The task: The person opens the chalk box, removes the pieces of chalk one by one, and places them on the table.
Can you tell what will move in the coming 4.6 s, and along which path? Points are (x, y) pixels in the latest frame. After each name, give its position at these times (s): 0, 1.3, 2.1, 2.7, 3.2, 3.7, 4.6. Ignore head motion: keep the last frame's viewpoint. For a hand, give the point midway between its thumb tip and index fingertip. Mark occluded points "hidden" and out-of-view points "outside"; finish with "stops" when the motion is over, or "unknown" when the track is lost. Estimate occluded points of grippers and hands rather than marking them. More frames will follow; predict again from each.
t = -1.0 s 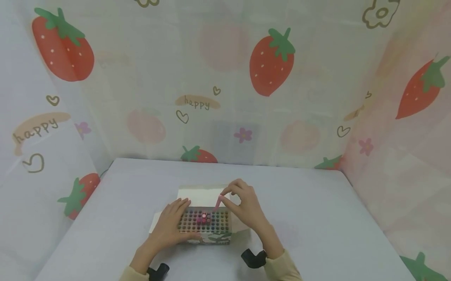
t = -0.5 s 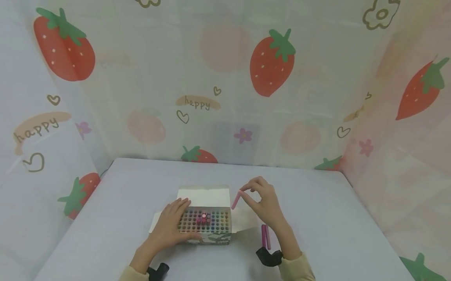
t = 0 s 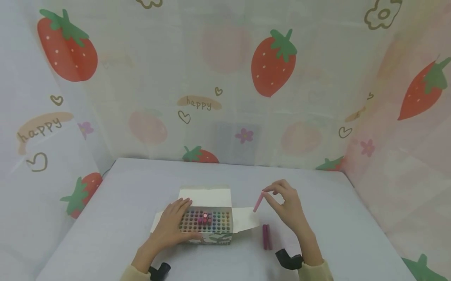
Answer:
pink chalk stick: (259, 202) (278, 226) (273, 234) stops
right hand: (259, 190) (274, 209) (268, 215) (267, 218) (267, 218) (264, 206) (247, 190)

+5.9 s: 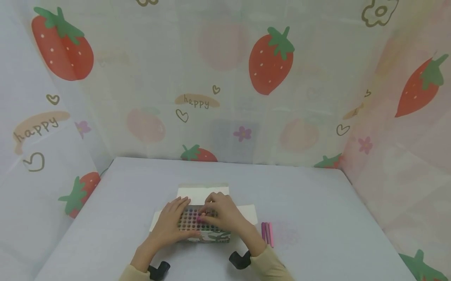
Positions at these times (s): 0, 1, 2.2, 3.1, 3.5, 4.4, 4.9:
magenta chalk stick: (199, 219) (199, 218) (199, 217) (210, 210) (224, 203) (250, 200) (265, 204)
right hand: (200, 211) (198, 212) (199, 207) (212, 198) (225, 192) (251, 189) (264, 191)

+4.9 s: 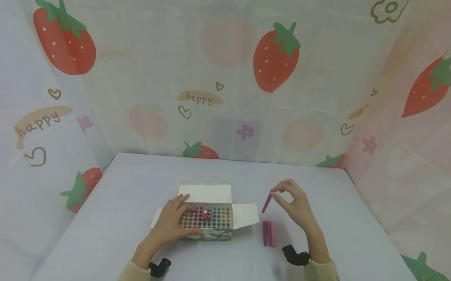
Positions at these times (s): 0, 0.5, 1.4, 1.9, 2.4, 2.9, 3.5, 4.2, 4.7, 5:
magenta chalk stick: (267, 203) (277, 209) (281, 227) (279, 233) stops
right hand: (266, 190) (275, 195) (276, 210) (274, 214) (271, 215) (269, 215) (267, 204) (248, 193) (233, 192) (222, 197)

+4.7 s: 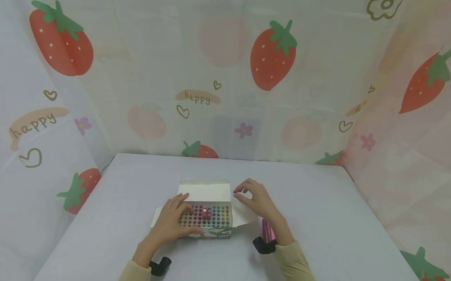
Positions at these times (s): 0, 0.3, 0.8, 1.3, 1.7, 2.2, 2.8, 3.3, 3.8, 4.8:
mauve chalk stick: hidden hidden hidden (205, 208) (204, 208) (205, 207) (206, 204) (212, 201) (228, 194) (258, 194)
right hand: (232, 191) (221, 196) (205, 202) (203, 203) (203, 203) (203, 200) (206, 194) (215, 188) (228, 184) (259, 182)

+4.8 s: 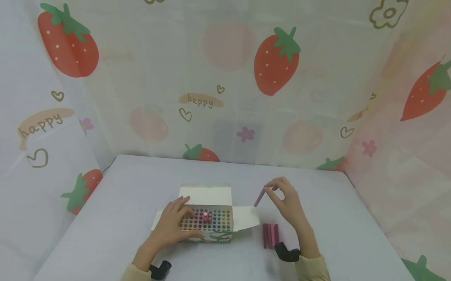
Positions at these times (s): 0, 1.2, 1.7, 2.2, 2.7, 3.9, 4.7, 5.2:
mauve chalk stick: (260, 197) (281, 214) (284, 227) (284, 234) stops
right hand: (261, 185) (278, 199) (281, 209) (281, 215) (276, 216) (264, 198) (239, 195) (222, 200)

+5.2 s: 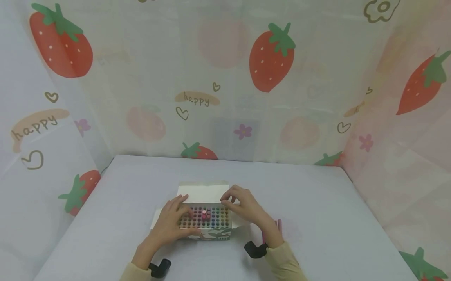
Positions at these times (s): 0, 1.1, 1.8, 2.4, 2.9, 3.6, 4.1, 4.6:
pale pink chalk stick: (204, 214) (204, 212) (204, 212) (206, 210) (211, 207) (229, 200) (248, 196) (261, 197)
right hand: (220, 198) (203, 207) (203, 206) (205, 201) (212, 195) (230, 189) (249, 185) (261, 186)

